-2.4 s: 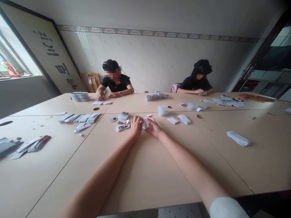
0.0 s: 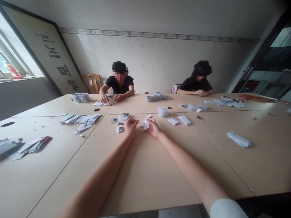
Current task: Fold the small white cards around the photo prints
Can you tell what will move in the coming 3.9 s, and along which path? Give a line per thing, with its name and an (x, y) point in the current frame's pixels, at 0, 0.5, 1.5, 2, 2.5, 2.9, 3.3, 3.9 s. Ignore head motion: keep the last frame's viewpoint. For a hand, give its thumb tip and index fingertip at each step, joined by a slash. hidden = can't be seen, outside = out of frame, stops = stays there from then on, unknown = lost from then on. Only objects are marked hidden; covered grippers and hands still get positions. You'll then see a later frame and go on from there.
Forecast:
left hand: (138, 120)/(135, 123) (137, 121)/(136, 120) (137, 121)/(138, 120) (139, 121)/(139, 119) (140, 120)/(142, 120) (144, 122)/(145, 119) (145, 122)/(145, 120) (144, 121)/(145, 122)

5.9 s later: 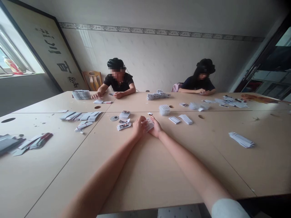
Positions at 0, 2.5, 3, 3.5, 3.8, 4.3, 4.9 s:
left hand: (146, 121)/(146, 120) (145, 122)/(147, 121) (145, 122)/(147, 122) (144, 121)/(146, 117) (144, 120)/(144, 116) (149, 124)/(147, 124) (150, 126)/(148, 123)

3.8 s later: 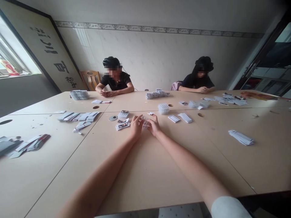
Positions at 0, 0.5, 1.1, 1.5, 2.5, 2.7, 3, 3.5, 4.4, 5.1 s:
left hand: (143, 120)/(143, 116) (148, 123)/(146, 124) (149, 125)/(147, 122) (148, 125)/(148, 122) (147, 122)/(144, 120) (148, 123)/(145, 120) (148, 123)/(145, 121) (148, 123)/(145, 121) (151, 126)/(145, 115) (149, 126)/(146, 117)

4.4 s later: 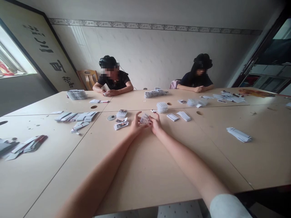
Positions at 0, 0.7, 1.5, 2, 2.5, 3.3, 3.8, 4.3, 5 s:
right hand: (149, 116)/(153, 112) (146, 119)/(149, 113) (146, 120)/(150, 113) stops

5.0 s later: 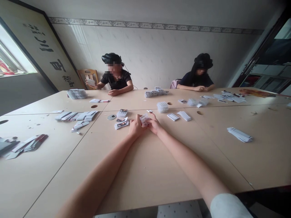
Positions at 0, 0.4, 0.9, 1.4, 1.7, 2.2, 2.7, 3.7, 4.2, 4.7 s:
left hand: (147, 125)/(142, 116) (146, 125)/(144, 118) (146, 125)/(144, 118) (148, 124)/(142, 116) (148, 124)/(141, 117) (147, 124)/(141, 117) (147, 124)/(141, 117) (146, 120)/(141, 115) (145, 119)/(144, 115) (142, 119)/(143, 118)
right hand: (146, 121)/(149, 112) (146, 120)/(149, 112) (147, 120)/(150, 112) (146, 118)/(152, 111) (146, 120)/(151, 112) (146, 121)/(151, 111) (146, 119)/(150, 112) (150, 114)/(151, 111) stops

